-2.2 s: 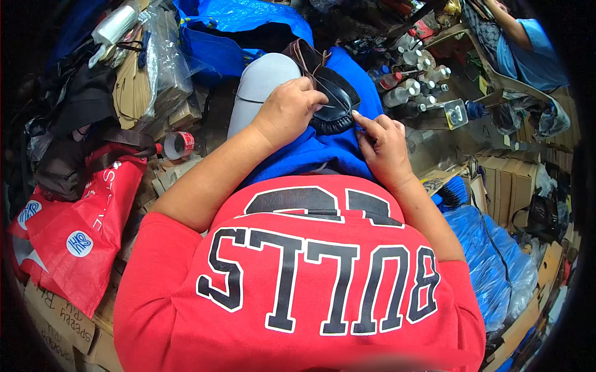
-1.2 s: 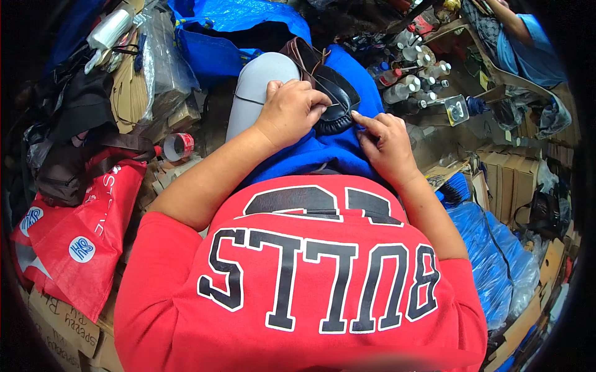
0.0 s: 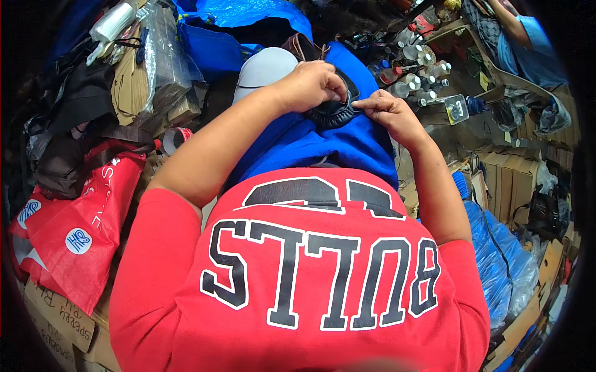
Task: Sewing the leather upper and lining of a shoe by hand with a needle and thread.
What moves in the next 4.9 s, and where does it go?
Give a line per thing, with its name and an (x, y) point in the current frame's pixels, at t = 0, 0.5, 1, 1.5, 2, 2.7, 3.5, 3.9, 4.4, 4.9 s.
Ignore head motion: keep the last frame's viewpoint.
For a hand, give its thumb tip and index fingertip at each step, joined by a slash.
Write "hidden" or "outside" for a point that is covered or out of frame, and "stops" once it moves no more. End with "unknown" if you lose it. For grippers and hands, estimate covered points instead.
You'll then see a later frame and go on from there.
black and brown leather shoe upper: (332, 97) (334, 88) (332, 85) (338, 80) (319, 64) (322, 82) (322, 82) (328, 81) (322, 83) (325, 102)
needle with black thread: (349, 103) (347, 102) (355, 100) (365, 111) (366, 107) (276, 69) (244, 67) (343, 98) (364, 99) (353, 98)
left hand: (335, 99)/(341, 98) (331, 102)/(334, 97) (326, 98)/(323, 93) (338, 98)/(339, 94) (357, 97)/(334, 93) (237, 57)/(237, 63) (75, 54)/(70, 46) (320, 102)/(324, 92) (286, 66)/(292, 58) (340, 98)/(340, 90)
right hand: (367, 114)/(354, 104) (357, 113)/(352, 100) (370, 106)/(370, 103) (384, 124)/(385, 123) (389, 94)/(391, 87) (429, 96)/(425, 95) (471, 190)/(473, 182) (362, 107)/(359, 109) (389, 100)/(380, 92) (363, 99)/(361, 94)

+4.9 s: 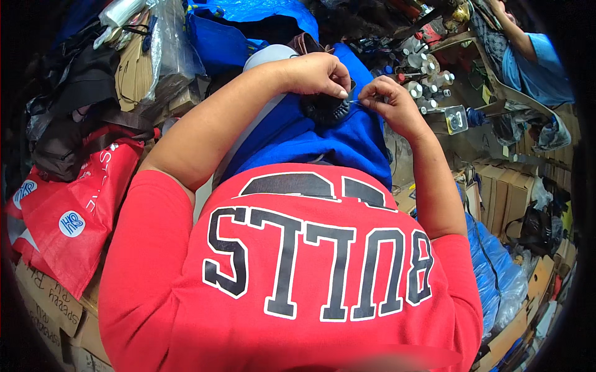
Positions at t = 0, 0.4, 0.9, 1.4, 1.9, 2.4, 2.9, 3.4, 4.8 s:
black and brown leather shoe upper: (326, 102) (328, 104) (329, 109) (325, 107) (334, 90) (326, 84) (326, 84) (328, 85) (330, 78)
needle with black thread: (354, 100) (352, 102) (351, 107) (345, 99) (365, 97) (363, 106) (368, 109) (337, 96) (267, 82)
left hand: (341, 99)/(341, 92) (343, 100)/(351, 97) (334, 109)/(351, 107) (338, 97)/(344, 87) (318, 100)/(323, 91) (294, 33)/(302, 36) (259, 39)/(260, 47) (313, 126)/(315, 109) (322, 128)/(326, 122)
right hand: (364, 103)/(362, 97) (358, 114)/(356, 107) (368, 114)/(356, 110) (351, 111)/(351, 106) (389, 83)/(381, 86) (404, 81)/(400, 99) (402, 114)/(395, 116) (346, 93)/(348, 88) (352, 118)/(361, 116)

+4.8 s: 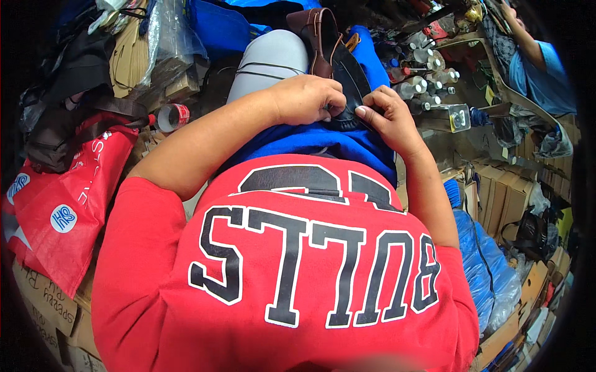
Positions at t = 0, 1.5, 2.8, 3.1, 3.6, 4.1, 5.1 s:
black and brown leather shoe upper: (337, 67) (353, 65) (257, 66) (245, 51) (245, 50) (234, 48) (260, 33)
needle with black thread: (270, 69) hidden (305, 56) (308, 39) (310, 38) (329, 53) (342, 55)
left hand: (326, 119)/(330, 113) (316, 68)/(342, 54) (260, 111)/(266, 78) (283, 109)/(290, 81) (287, 105)/(288, 88) (282, 96)/(280, 76) (299, 72)/(294, 55)
right hand: (358, 111)/(368, 109) (386, 92)/(389, 98) (314, 64)/(319, 60) (310, 63)/(314, 61) (325, 53)/(320, 48) (352, 49)/(349, 48) (381, 94)/(374, 99)

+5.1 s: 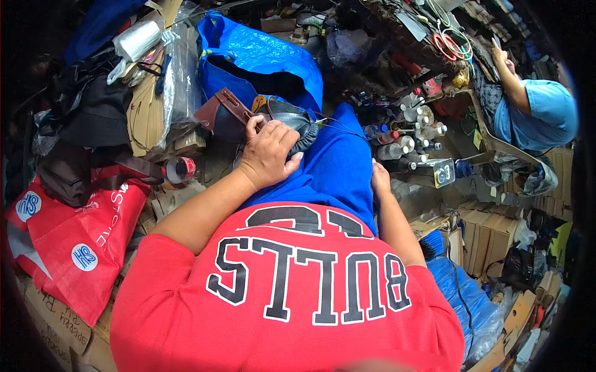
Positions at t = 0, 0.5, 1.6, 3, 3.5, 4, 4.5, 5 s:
black and brown leather shoe upper: (265, 117) (259, 116) (242, 117) stops
dark-handled cobbler's knife: hidden hidden hidden (456, 6) (463, 39) (432, 106) (320, 149) (316, 148)
left hand: (298, 154)/(294, 140) (295, 157)/(292, 141) (290, 155)/(287, 139) (288, 161)/(283, 143) (287, 158)/(283, 142) (285, 161)/(287, 149) (283, 157)/(288, 149) (283, 156)/(288, 148)
right hand: (370, 159)/(364, 162) (396, 124)/(395, 123) (433, 22)/(438, 22) (448, 10)/(461, 10) (462, 26)/(460, 22) (431, 101)/(417, 83) (324, 156)/(311, 146) (320, 154)/(309, 146)

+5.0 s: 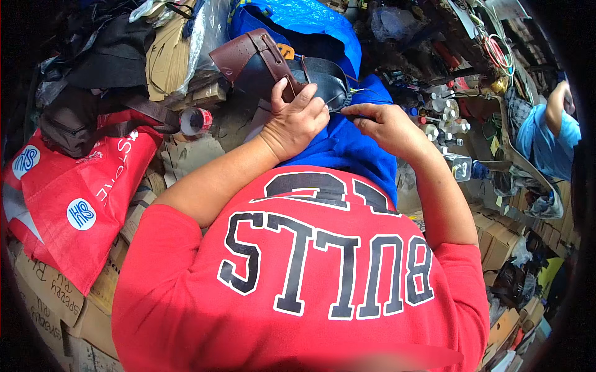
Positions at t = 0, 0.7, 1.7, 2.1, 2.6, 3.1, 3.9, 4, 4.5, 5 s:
black and brown leather shoe upper: (283, 73) (280, 74) (294, 95) (295, 96) (294, 90) (293, 91) (288, 80) (287, 78) (289, 80) (282, 80)
dark-handled cobbler's knife: (356, 116) (345, 118) (337, 98) (334, 100) (370, 99) (357, 97) (353, 103) stops
left hand: (318, 119)/(324, 111) (320, 121)/(322, 109) (343, 83)/(325, 68) (338, 82)/(322, 69) (334, 35)/(329, 40) (316, 71)/(311, 66) (320, 114)/(313, 92) (319, 115)/(312, 94) (314, 121)/(311, 101) (310, 126)/(312, 116)
right hand: (359, 123)/(348, 113) (347, 126)/(341, 114) (320, 101)/(338, 110) (320, 100)/(337, 107) (348, 105)/(357, 91) (331, 80)/(337, 95) (330, 87)/(335, 99) (329, 87)/(335, 99) (329, 95)/(339, 102) (330, 104)/(333, 106)

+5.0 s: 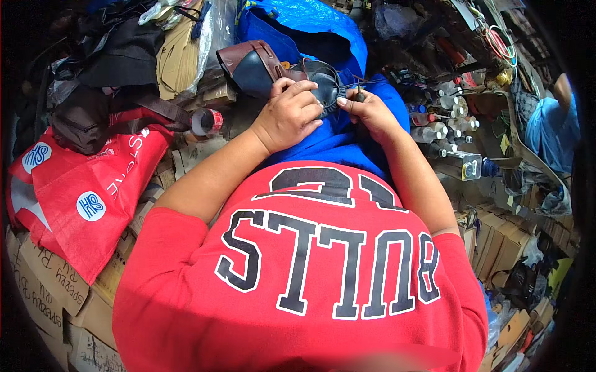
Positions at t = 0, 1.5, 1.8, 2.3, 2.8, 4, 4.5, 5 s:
black and brown leather shoe upper: (289, 78) (291, 79) (290, 76) (284, 75) (281, 75) (53, 138) (73, 117) (68, 137)
dark-handled cobbler's knife: (359, 102) (391, 105) (448, 59) (478, 13) hidden hidden hidden hidden
left hand: (318, 123)/(319, 112) (320, 120)/(320, 105) (320, 118)/(320, 104) (319, 119)/(318, 104) (316, 121)/(318, 106) (101, 105)/(89, 112) (109, 126)/(101, 118) (205, 35)/(219, 20)
right hand: (337, 100)/(339, 103) (388, 101)/(380, 79) (455, 62)/(446, 42) (475, 15)/(477, 7) (444, 3)/outside (363, 48)/(350, 51) (382, 68)/(370, 67) (396, 104)/(395, 101)

